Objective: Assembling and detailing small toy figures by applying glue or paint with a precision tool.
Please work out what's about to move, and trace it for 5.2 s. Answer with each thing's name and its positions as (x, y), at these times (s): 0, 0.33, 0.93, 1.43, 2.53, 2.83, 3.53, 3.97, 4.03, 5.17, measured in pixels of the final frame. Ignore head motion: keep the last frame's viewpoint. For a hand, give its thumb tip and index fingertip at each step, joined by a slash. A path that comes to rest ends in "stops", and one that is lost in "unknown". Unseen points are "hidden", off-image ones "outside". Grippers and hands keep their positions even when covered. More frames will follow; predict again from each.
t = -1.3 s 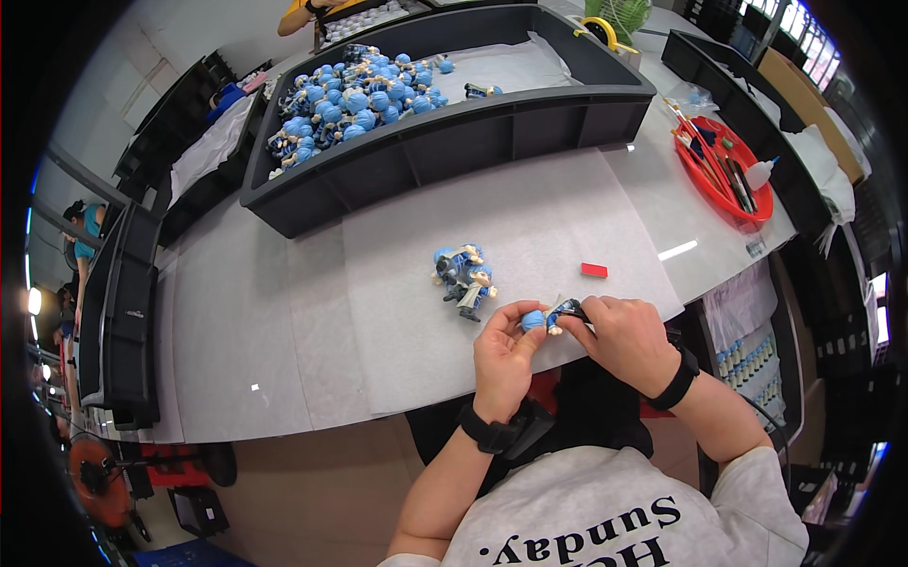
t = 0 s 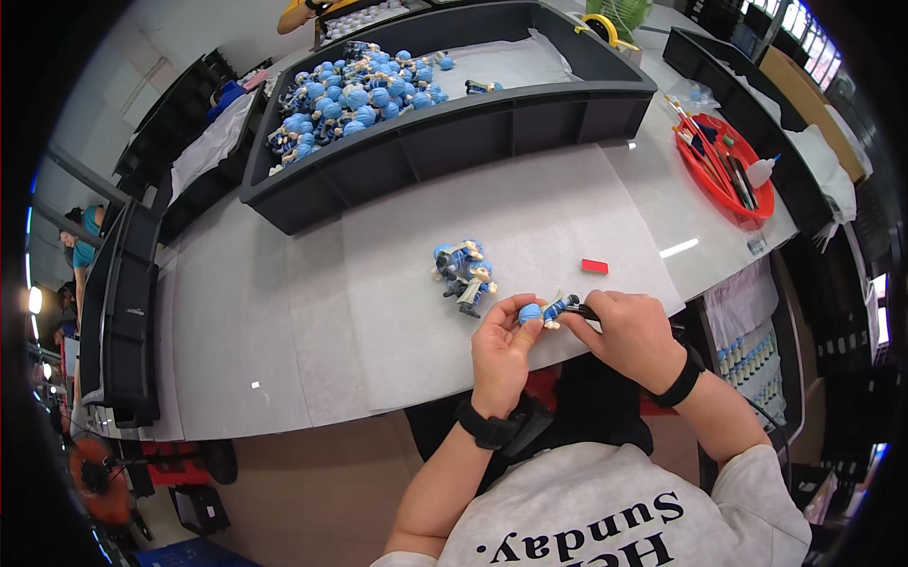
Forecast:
blue-haired toy figure: (548, 312) (548, 315) (549, 317) (544, 320) (554, 325) (553, 323) (553, 324) hidden hidden (555, 329)
black craft knife: (589, 315) (592, 352) (623, 247) (642, 250) (642, 250) (632, 245) (607, 298) (605, 303) (608, 310) (605, 314)
right hand: (570, 319)/(601, 319) (591, 356)/(581, 332) (630, 257)/(622, 223) (560, 323)/(558, 308) (586, 338)/(582, 298) (624, 280)/(625, 249) (638, 309)/(607, 275) (603, 311)/(599, 296) (600, 314)/(596, 302) (586, 333)/(576, 314)

